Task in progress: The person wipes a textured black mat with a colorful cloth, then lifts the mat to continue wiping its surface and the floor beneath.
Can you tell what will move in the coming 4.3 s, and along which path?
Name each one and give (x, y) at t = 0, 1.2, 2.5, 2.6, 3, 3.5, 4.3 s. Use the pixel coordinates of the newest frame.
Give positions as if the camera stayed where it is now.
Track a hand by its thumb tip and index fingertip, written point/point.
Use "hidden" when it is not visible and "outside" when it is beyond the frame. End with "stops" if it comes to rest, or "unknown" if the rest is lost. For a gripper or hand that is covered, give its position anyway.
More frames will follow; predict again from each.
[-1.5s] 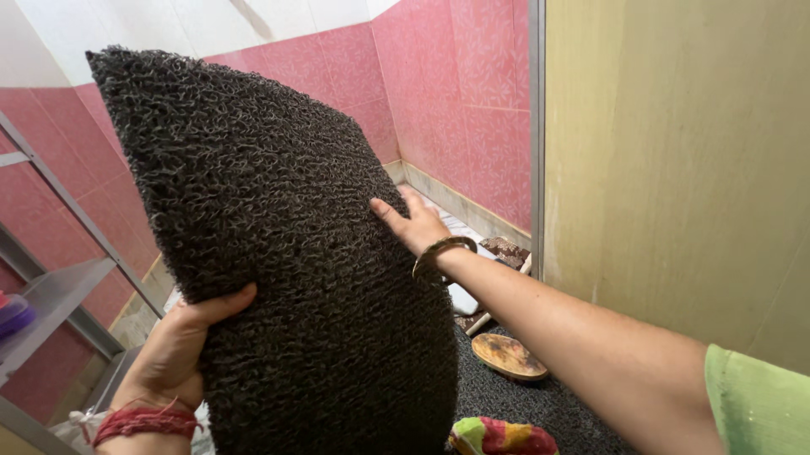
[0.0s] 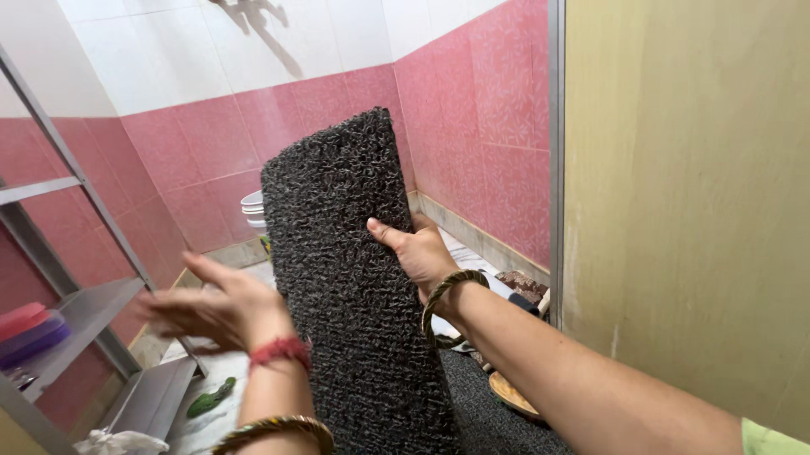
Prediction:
small black textured mat: (352, 284) (327, 268) (298, 329) (302, 343) (337, 331) (359, 289) (346, 305)
left hand: (191, 259)/(145, 306) (278, 233)/(226, 241) (197, 337)/(160, 404) (195, 344)/(150, 409) (189, 278)/(165, 320) (287, 357)/(298, 388) (206, 338)/(192, 385)
right hand: (371, 220)/(371, 216) (340, 229)/(335, 225) (397, 368)/(382, 373) (387, 382)/(380, 388) (375, 297)/(366, 305) (388, 251)/(373, 251) (394, 228)/(380, 228)

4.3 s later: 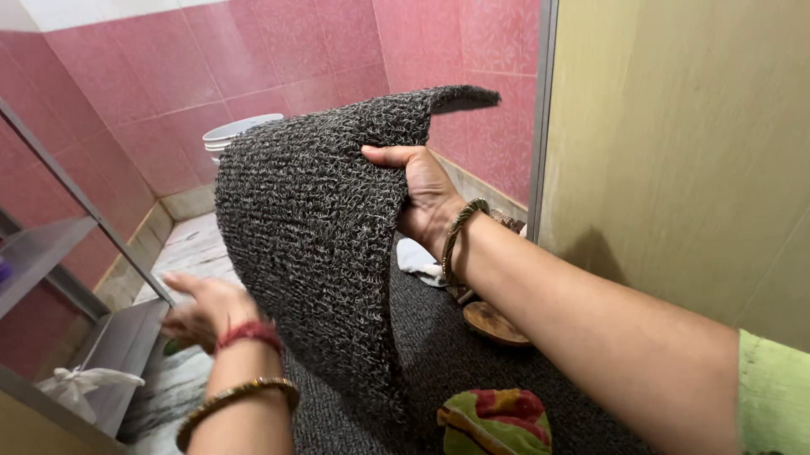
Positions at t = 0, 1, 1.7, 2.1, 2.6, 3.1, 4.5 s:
small black textured mat: (316, 234) (339, 239) (342, 320) (356, 346) (366, 357) (339, 302) (380, 341)
left hand: (163, 273)/(157, 322) (251, 304)/(246, 330) (183, 268)/(173, 319) (206, 310)/(183, 349) (226, 306)/(210, 320) (211, 259)/(181, 247) (301, 341)/(254, 317)
right hand: (366, 148)/(350, 148) (363, 176)/(350, 176) (358, 221)/(347, 227) (358, 228)/(392, 219) (382, 267)/(396, 228) (399, 207)/(385, 175) (436, 288)/(430, 245)

